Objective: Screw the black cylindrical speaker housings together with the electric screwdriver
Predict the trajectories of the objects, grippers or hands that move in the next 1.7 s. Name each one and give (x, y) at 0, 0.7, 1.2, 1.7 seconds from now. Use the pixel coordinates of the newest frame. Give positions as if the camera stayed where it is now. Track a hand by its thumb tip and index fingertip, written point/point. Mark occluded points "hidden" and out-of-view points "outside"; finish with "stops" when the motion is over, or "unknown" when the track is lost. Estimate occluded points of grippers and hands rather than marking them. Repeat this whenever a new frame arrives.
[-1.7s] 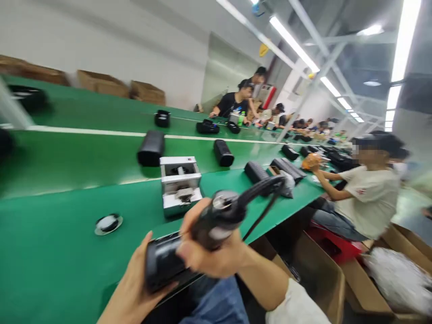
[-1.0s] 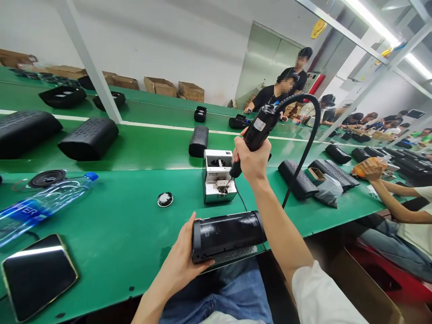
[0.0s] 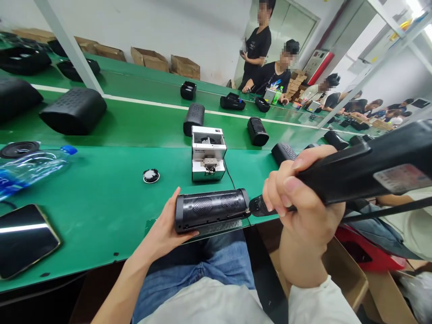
black electric screwdriver: (351, 173) (315, 149) (294, 135) (243, 103)
left hand: (194, 227)/(177, 188) (201, 244)/(181, 189) (193, 232)/(180, 189) (193, 230)/(179, 189)

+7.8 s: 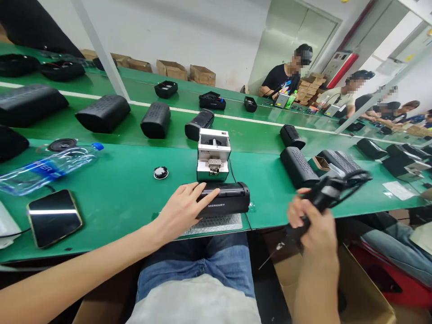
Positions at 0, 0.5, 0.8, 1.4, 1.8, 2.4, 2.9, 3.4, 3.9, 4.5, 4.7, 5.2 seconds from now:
black electric screwdriver: (315, 207) (271, 118) (236, 106) (223, 108) (184, 103) (187, 132) (214, 106) (234, 102) (244, 103) (225, 105) (220, 114) (216, 105)
black cylindrical speaker housing: (217, 200) (215, 214) (216, 213) (217, 212) (215, 213) (214, 212) (216, 213) stops
left hand: (197, 212)/(216, 192) (192, 230)/(185, 188) (196, 231)/(187, 191) (198, 233)/(190, 192) (199, 235)/(191, 193) (197, 234)/(193, 196) (197, 230)/(191, 194) (196, 230)/(190, 195) (197, 231)/(191, 195) (196, 232)/(191, 197) stops
right hand: (300, 201)/(300, 194) (244, 115)/(258, 113) (214, 107)/(227, 109) (200, 111)/(216, 104) (166, 114)/(178, 106) (160, 143)/(177, 145) (183, 115)/(197, 108) (212, 108)/(222, 108) (214, 112)/(227, 109) (200, 118)/(211, 112) (193, 129)/(202, 122) (195, 115)/(207, 109)

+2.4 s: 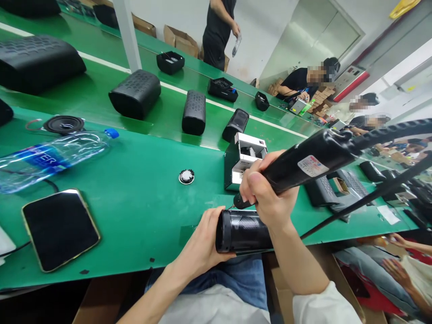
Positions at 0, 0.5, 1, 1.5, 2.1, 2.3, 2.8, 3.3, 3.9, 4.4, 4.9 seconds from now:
black electric screwdriver: (297, 167) (385, 157) (339, 130) (388, 147) (406, 161) (372, 163) (378, 152) (399, 141) (341, 132) (377, 142) (353, 158)
right hand: (249, 171)/(261, 171) (318, 152)/(327, 141) (305, 130)/(311, 129) (329, 144)/(337, 140) (332, 157)/(348, 152) (307, 165)/(323, 158) (321, 150)/(335, 145) (381, 119)/(393, 119) (305, 129)/(311, 130) (323, 140)/(335, 138) (293, 162)/(305, 157)

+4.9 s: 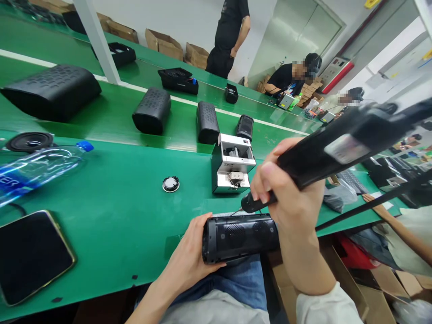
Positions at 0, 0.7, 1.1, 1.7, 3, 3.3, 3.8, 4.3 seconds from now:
black electric screwdriver: (317, 157) (283, 181) (375, 154) (313, 138) (314, 197) (329, 188) (346, 141) (310, 129)
left hand: (218, 258)/(214, 216) (216, 253)/(212, 215) (216, 256)/(213, 212) (216, 254)/(213, 212) (222, 271)/(212, 214) (220, 266)/(212, 212) (213, 255)/(210, 210) (215, 254)/(211, 210)
right hand: (261, 166)/(274, 159) (240, 185)/(254, 187) (310, 145)/(327, 143) (282, 139)/(290, 136) (298, 188)/(313, 186) (294, 186)/(308, 184) (307, 135)/(315, 137) (280, 129)/(284, 131)

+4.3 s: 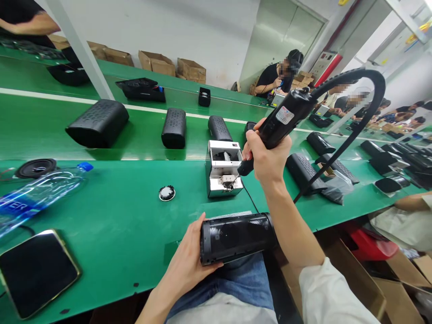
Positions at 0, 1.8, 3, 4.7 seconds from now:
black electric screwdriver: (275, 128) (316, 178) (268, 139) (266, 268)
right hand: (248, 132)/(256, 132) (287, 177)/(292, 178) (242, 141)/(254, 138) (222, 234)/(244, 214)

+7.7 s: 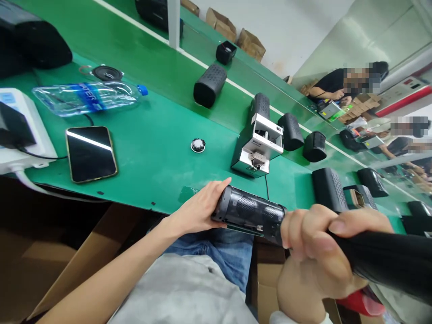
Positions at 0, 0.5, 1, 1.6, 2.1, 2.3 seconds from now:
black electric screwdriver: (368, 255) (382, 239) (391, 123) (366, 114) outside hidden
left hand: (222, 224)/(231, 178) (222, 221)/(231, 180) (217, 217)/(228, 178) (217, 217)/(229, 178) (220, 216)/(228, 176) (221, 216)/(226, 175)
right hand: (310, 225)/(334, 236) (330, 239)/(340, 226) (342, 108)/(350, 115) (336, 102)/(339, 110) (422, 141)/(419, 141) outside

